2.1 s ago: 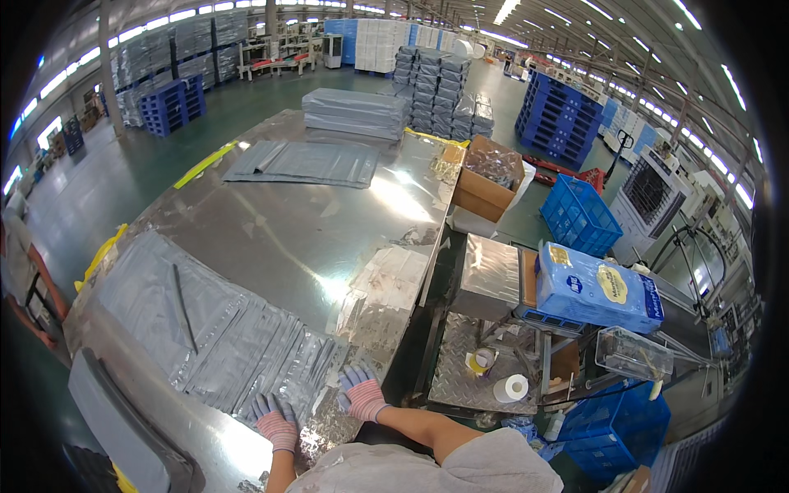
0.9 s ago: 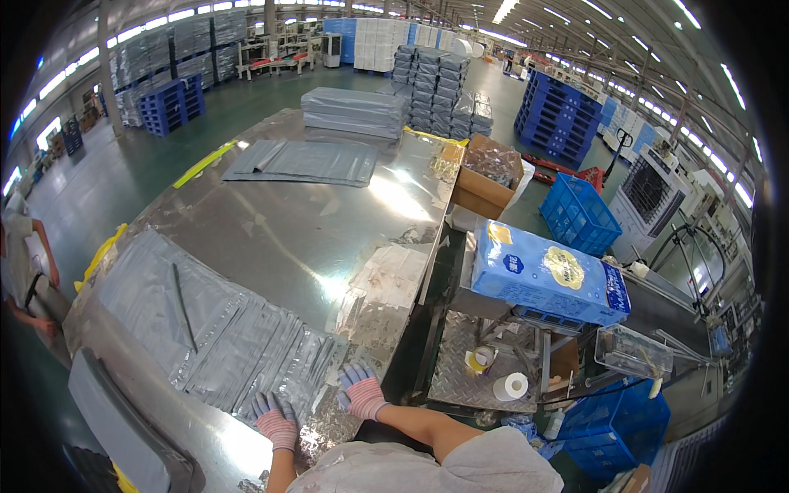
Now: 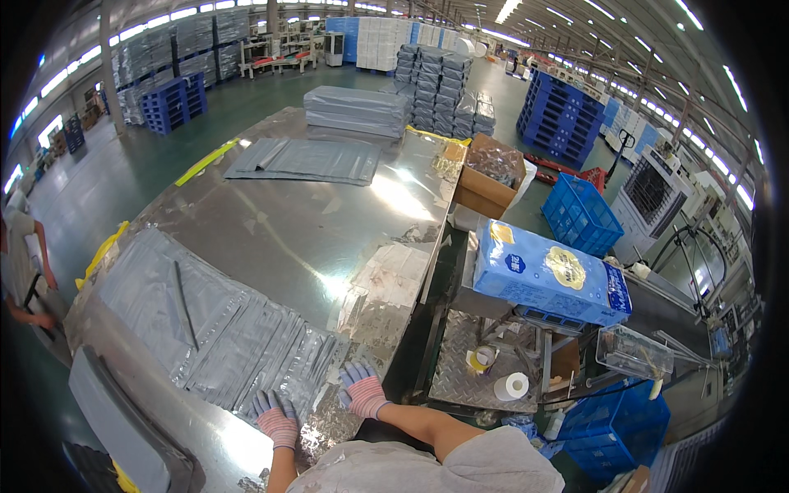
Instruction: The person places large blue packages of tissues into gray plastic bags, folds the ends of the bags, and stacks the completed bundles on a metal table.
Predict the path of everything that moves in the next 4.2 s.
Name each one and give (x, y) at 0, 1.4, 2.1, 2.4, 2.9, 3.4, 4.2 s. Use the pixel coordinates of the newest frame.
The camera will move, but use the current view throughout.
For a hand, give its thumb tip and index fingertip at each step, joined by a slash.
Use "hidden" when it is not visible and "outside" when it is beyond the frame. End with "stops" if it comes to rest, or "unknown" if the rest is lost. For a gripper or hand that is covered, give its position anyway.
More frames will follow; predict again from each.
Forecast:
blue tissue package: (551, 274) (551, 274) (551, 274) (551, 274) (553, 277) (551, 279) (498, 273)

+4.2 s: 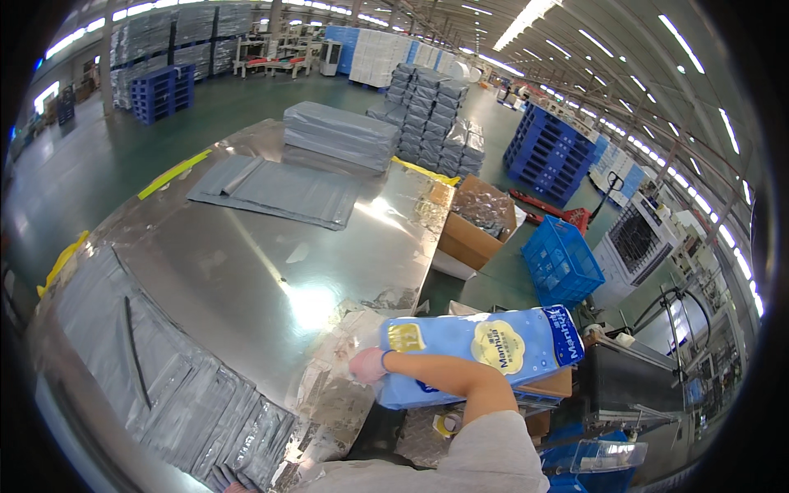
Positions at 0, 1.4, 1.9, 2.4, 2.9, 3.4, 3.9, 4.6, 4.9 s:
blue tissue package: (478, 354) (353, 346) (336, 358) (328, 367) (335, 371) (334, 361) (267, 367) (256, 359) (267, 354)
gray plastic bag: (111, 333) (111, 333) (111, 333) (111, 333) (111, 333) (111, 333) (111, 333) (125, 350) (113, 344)
left hand: (242, 476)/(224, 469) (242, 473)/(222, 467) (238, 473)/(220, 468) (242, 472)/(222, 467) (245, 454)/(233, 450) (325, 407)/(321, 397) (251, 404)/(249, 402) (159, 384)/(154, 375) (173, 383)/(161, 375)
right hand: (365, 377)/(367, 376) (405, 328)/(407, 325) (375, 334)/(374, 341) (369, 349)/(369, 351) (375, 352)/(379, 352) (374, 330)/(372, 343) (292, 391)/(271, 341) (279, 391)/(260, 338) (282, 375)/(262, 324)

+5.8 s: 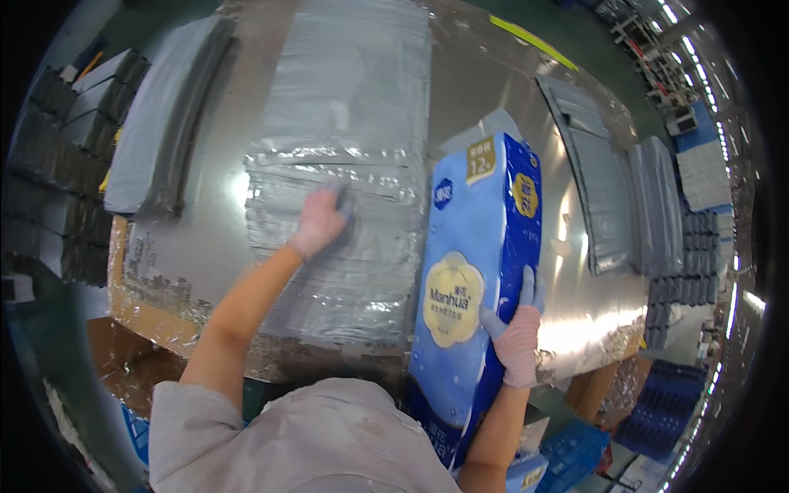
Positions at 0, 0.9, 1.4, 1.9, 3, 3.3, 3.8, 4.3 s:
blue tissue package: (475, 290) (469, 288) (389, 254) (340, 276) (329, 256) stops
gray plastic bag: (351, 84) (351, 84) (351, 84) (351, 84) (343, 61) (338, 77) (342, 83) (299, 91)
left hand: (351, 203)/(350, 187) (416, 369)/(424, 362) (280, 359)/(278, 329) (243, 306)/(248, 296) (273, 127)/(274, 107) (272, 123)/(259, 105) (273, 173)/(271, 174) (252, 203)/(254, 198)
right hand: (484, 312)/(533, 268) (483, 359)/(530, 318) (393, 331)/(394, 313) (357, 335)/(367, 321) (397, 109)/(401, 104) (401, 134)/(405, 130) (392, 192)/(392, 189) (381, 179)/(392, 162)

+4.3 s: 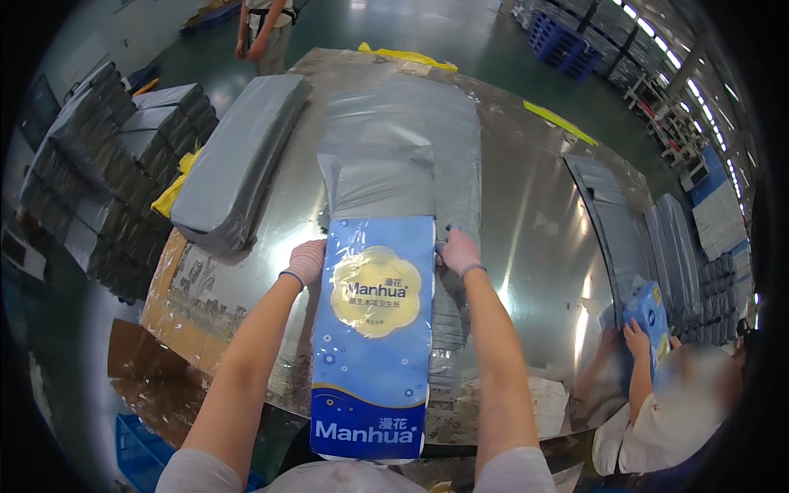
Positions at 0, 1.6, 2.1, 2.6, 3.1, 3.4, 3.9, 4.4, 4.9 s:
gray plastic bag: (385, 160) (347, 329) (344, 344) (332, 347) (353, 340) (365, 326) (340, 331) (336, 316) (365, 288)
left hand: (326, 251)/(327, 248) (252, 424)/(254, 425) (358, 440)/(363, 428) (292, 435)/(293, 429) (185, 392)/(184, 386) (254, 370)/(242, 336) (299, 390)/(273, 344) (266, 365)/(271, 385) (300, 322)/(308, 321)
right hand: (442, 245)/(451, 232) (419, 449)/(419, 443) (375, 441)/(372, 433) (380, 444)/(379, 436) (401, 438)/(410, 424) (416, 428)/(411, 420) (408, 415)/(402, 414) (406, 393)/(398, 394) (426, 358)/(422, 354)

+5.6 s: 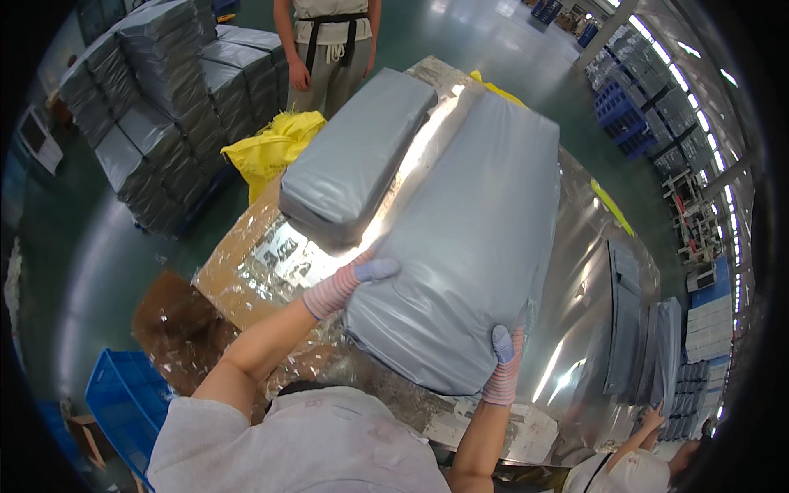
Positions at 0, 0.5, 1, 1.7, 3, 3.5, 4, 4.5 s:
gray plastic bag: (462, 246) (347, 128) (355, 126) stops
blue tissue package: hidden (538, 480) (538, 480) (538, 480) (547, 379) (499, 361) (449, 368) (427, 351)
left hand: (389, 265)/(402, 237) (272, 141)/(282, 143) (266, 188)/(262, 182) (377, 355)/(379, 347) (453, 393)/(452, 379) (450, 401)/(448, 377) (412, 399)/(408, 359) (336, 311)/(333, 291)
right hand: (498, 326)/(502, 301) (337, 191)/(366, 193) (349, 192)/(366, 197) (504, 418)/(512, 422) (553, 272)/(557, 255) (515, 355)/(525, 358) (474, 373)/(486, 386) (516, 325)/(514, 330)

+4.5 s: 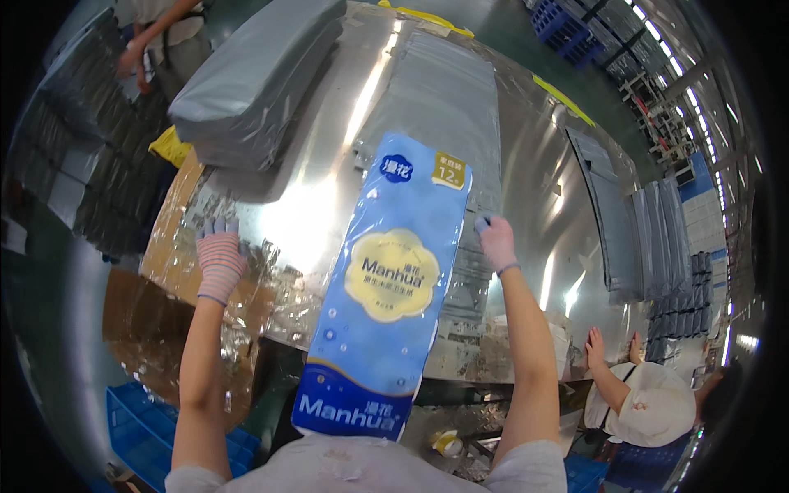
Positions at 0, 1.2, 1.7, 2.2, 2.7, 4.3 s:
gray plastic bag: (441, 99) (438, 113) (412, 249) (416, 241) (405, 260) (371, 300)
left hand: (267, 252)/(260, 232) (360, 166)/(355, 161) (310, 381)/(305, 375) (354, 369)/(361, 358) (251, 333)/(248, 309) (102, 342)/(98, 326)
right hand: (479, 225)/(479, 232) (462, 196)/(465, 191) (424, 401)/(424, 398) (399, 384)/(400, 383) (434, 389)/(441, 376) (258, 388)/(258, 381)

